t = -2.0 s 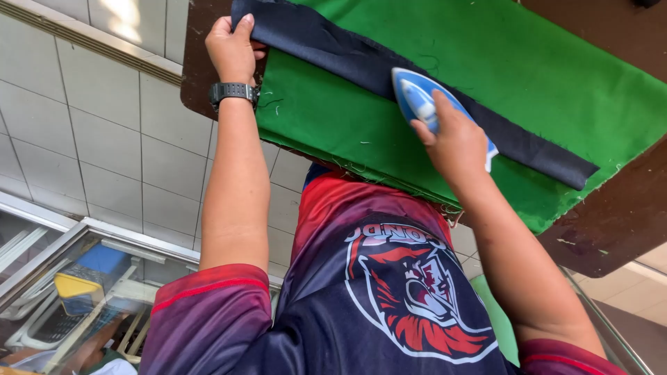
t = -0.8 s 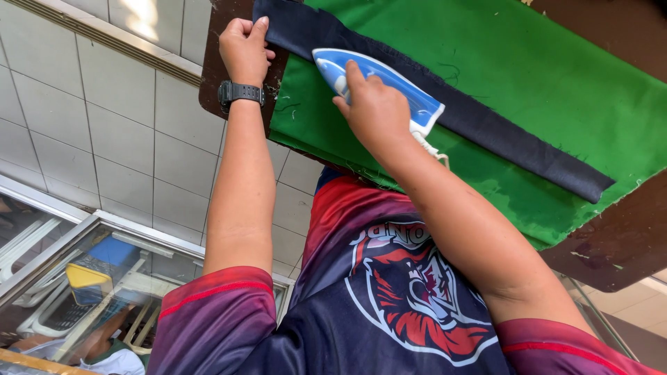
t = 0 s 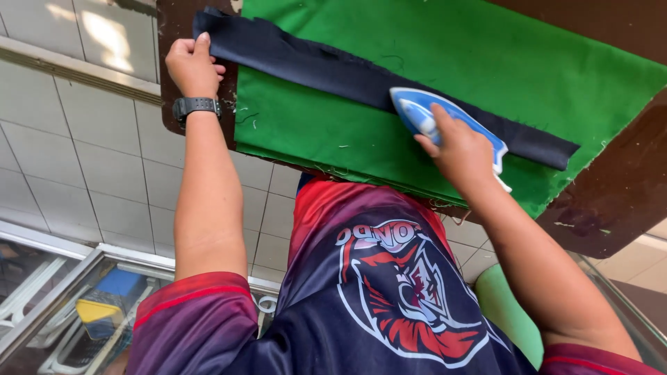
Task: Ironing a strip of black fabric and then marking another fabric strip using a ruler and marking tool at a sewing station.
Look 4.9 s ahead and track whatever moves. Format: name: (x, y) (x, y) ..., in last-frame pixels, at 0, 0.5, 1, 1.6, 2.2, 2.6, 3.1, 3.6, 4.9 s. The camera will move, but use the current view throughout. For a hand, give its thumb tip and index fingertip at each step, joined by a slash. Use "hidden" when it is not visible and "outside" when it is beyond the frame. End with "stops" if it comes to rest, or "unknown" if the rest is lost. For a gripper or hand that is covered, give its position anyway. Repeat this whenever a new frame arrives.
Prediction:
blue and white iron: (450, 127) (527, 216) (542, 226) (528, 196) (517, 167) (547, 191) (538, 163) (525, 157) (607, 210)
long black fabric strip: (384, 90) (364, 84) (364, 84) (364, 84) (364, 84) (364, 84) (364, 84) (356, 76) (357, 75)
left hand: (203, 34)/(204, 50) (300, 50)/(280, 33) (478, 183)/(506, 147) (476, 180)/(502, 147) (458, 174)/(476, 136) (460, 177)/(479, 137) (264, 70)/(260, 77) (272, 54)/(268, 56) (255, 55)/(252, 60)
right hand: (420, 140)/(436, 107) (532, 217)/(554, 205) (547, 223)/(573, 219) (532, 190)/(555, 185) (513, 157)/(539, 143) (550, 183)/(577, 176) (506, 172)/(517, 143) (493, 169)/(506, 139) (579, 213)/(603, 189)

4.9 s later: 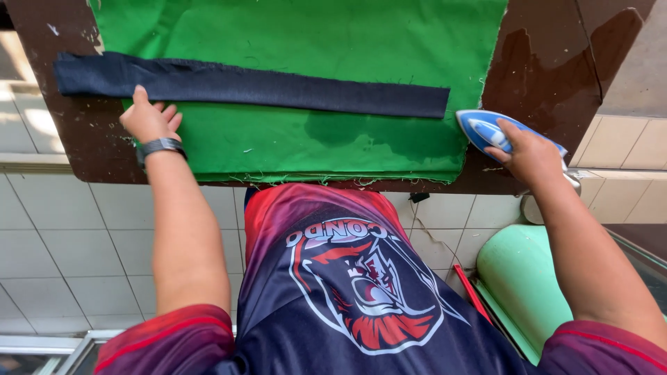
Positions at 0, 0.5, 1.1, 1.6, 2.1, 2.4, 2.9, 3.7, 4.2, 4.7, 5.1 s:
blue and white iron: (511, 140) (496, 212) (451, 211) (336, 125) (357, 123) (359, 121) (416, 129) (472, 152) (246, 118) (226, 107) (194, 100)
long black fabric strip: (255, 87) (257, 90) (318, 100) (319, 94) (304, 94) (302, 92) (297, 96) (273, 96) (265, 94) (239, 91) (228, 97)
left hand: (138, 88)/(146, 97) (412, 88)/(419, 77) (476, 141)/(484, 113) (165, 97)/(155, 115) (163, 80)/(163, 86) (164, 85)/(162, 93) (158, 86)/(158, 88) (129, 87)/(134, 92) (136, 87)/(143, 100) (125, 87)/(130, 99) (115, 87)/(124, 99)
right hand: (488, 150)/(501, 121) (498, 219)/(520, 202) (437, 216)/(457, 190) (311, 145)/(309, 112) (332, 139)/(334, 108) (336, 139)/(338, 107) (397, 144)/(404, 113) (456, 164)/(470, 134) (222, 140)/(216, 108) (202, 127)/(197, 94) (170, 123)/(158, 88)

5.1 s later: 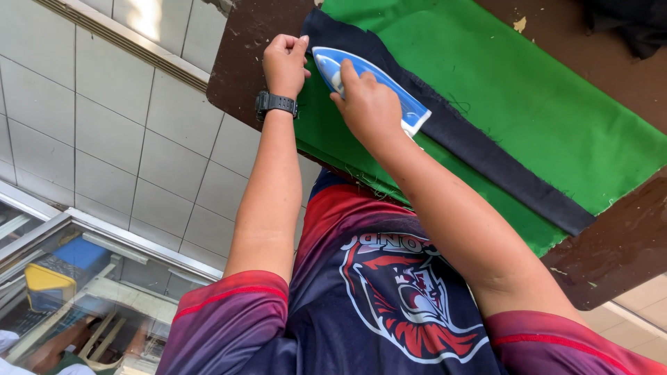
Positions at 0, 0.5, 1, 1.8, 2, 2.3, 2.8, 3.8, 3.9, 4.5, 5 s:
blue and white iron: (372, 91) (353, 77) (435, 155) (474, 187) (459, 176) (436, 155) (400, 113) (423, 136) (421, 135) (351, 81) (394, 109)
long black fabric strip: (440, 123) (428, 112) (455, 123) (461, 136) (455, 130) (446, 125) (439, 117) (438, 112) (438, 111) (425, 110) (432, 111)
left hand: (304, 37)/(303, 51) (278, 43)/(284, 48) (310, 63)/(306, 67) (309, 48)/(308, 61) (312, 45)/(310, 53) (312, 46)/(302, 43) (304, 47)/(304, 54) (296, 41)/(295, 39) (295, 36)/(297, 41) (286, 31)/(291, 41) (301, 39)/(288, 43)
right hand: (334, 98)/(348, 63) (311, 83)/(324, 47) (427, 164)/(446, 130) (480, 183)/(475, 158) (468, 166)/(460, 147) (407, 160)/(423, 119) (369, 119)/(376, 83) (393, 140)/(402, 106) (394, 138)/(403, 104) (313, 84)/(323, 51) (360, 116)/(370, 81)

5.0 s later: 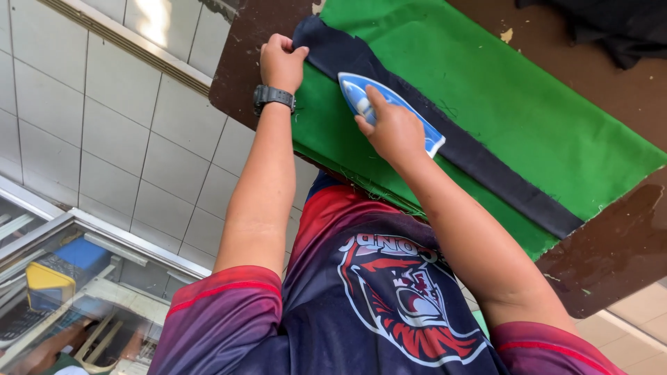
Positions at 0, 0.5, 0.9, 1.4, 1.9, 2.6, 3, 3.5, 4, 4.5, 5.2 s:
blue and white iron: (392, 115) (392, 119) (459, 171) (531, 238) (475, 180) (480, 183) (536, 228) (580, 284) (583, 280) (631, 251) (590, 288)
long black fabric strip: (427, 117) (430, 123) (418, 116) (419, 121) (414, 118) (401, 113) (399, 111) (406, 115) (402, 115) (406, 117) (426, 130)
left hand: (305, 48)/(293, 52) (305, 53)/(295, 48) (282, 39)/(278, 33) (315, 48)/(312, 49) (359, 87)/(347, 92) (329, 73)/(321, 84) (327, 70)/(320, 80) (379, 103)/(378, 106) (350, 99)/(322, 73) (344, 103)/(353, 91) (384, 108)/(381, 110)
right hand: (359, 120)/(369, 88) (359, 122)/(369, 92) (434, 175)/(446, 146) (521, 249)/(539, 222) (446, 186)/(454, 157) (452, 188)/(461, 161) (521, 233)/(533, 208) (589, 280)/(606, 272) (608, 278)/(609, 275) (662, 239)/(666, 240) (605, 277)/(646, 291)

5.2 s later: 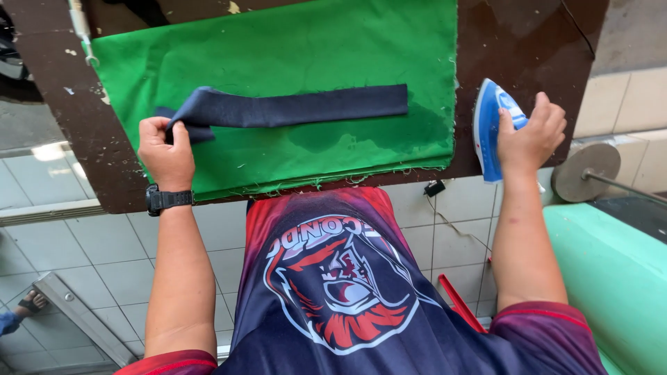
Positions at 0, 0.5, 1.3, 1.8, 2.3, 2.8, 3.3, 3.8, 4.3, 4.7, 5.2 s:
blue and white iron: (500, 130) (499, 132) (499, 132) (433, 133) (404, 129) (478, 138) (341, 127) (338, 122) (396, 122) (453, 130) (486, 184)
long black fabric strip: (261, 111) (274, 130) (287, 141) (281, 131) stops
left hand: (175, 124)/(170, 127) (190, 160)/(177, 150) (164, 145)/(158, 152) (260, 138)/(222, 121) (279, 122)/(227, 119) (280, 121)/(226, 118) (248, 121)/(200, 122) (245, 115)/(199, 118) (243, 115)/(198, 118) (241, 115)/(196, 119) (397, 116)/(400, 101)
right hand: (503, 110)/(541, 94) (394, 105)/(393, 103) (503, 116)/(543, 98) (430, 136)/(445, 113) (384, 135)/(393, 110) (469, 139)/(483, 113) (321, 146)/(325, 115) (320, 139)/(323, 111) (378, 139)/(384, 107) (440, 140)/(450, 110) (479, 186)/(508, 167)

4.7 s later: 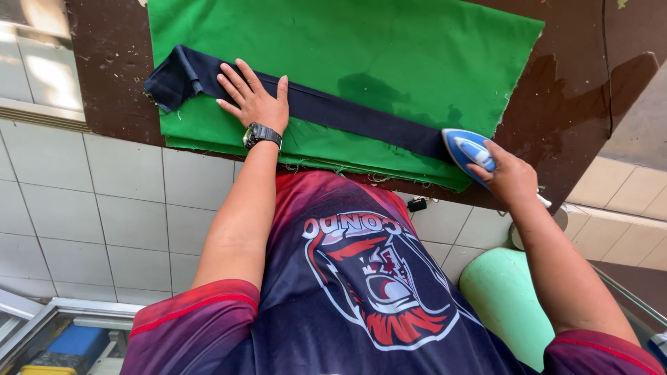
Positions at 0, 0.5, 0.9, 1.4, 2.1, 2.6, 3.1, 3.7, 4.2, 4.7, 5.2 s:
blue and white iron: (486, 162) (495, 219) (435, 259) (440, 191) (383, 114) (389, 117) (469, 152) (270, 89) (235, 70) (228, 67) (191, 54)
long black fabric strip: (302, 102) (300, 103) (301, 108) (338, 111) (322, 102) stops
left hand: (284, 76)/(236, 62) (432, 131)/(441, 118) (462, 148)/(457, 147) (374, 99)/(376, 79) (269, 75)/(218, 53) (264, 73)/(209, 55) (254, 71)/(198, 55) (217, 84)/(183, 67) (203, 87)/(172, 73) (203, 89)/(172, 74) (203, 93)/(175, 79)
right hand: (470, 167)/(486, 142) (489, 220)/(518, 210) (430, 260)/(451, 249) (418, 203)/(435, 176) (360, 129)/(369, 99) (366, 133)/(376, 103) (453, 157)/(471, 134) (244, 104)/(247, 73) (212, 89)/(208, 55) (204, 84)/(206, 55) (159, 69)/(163, 40)

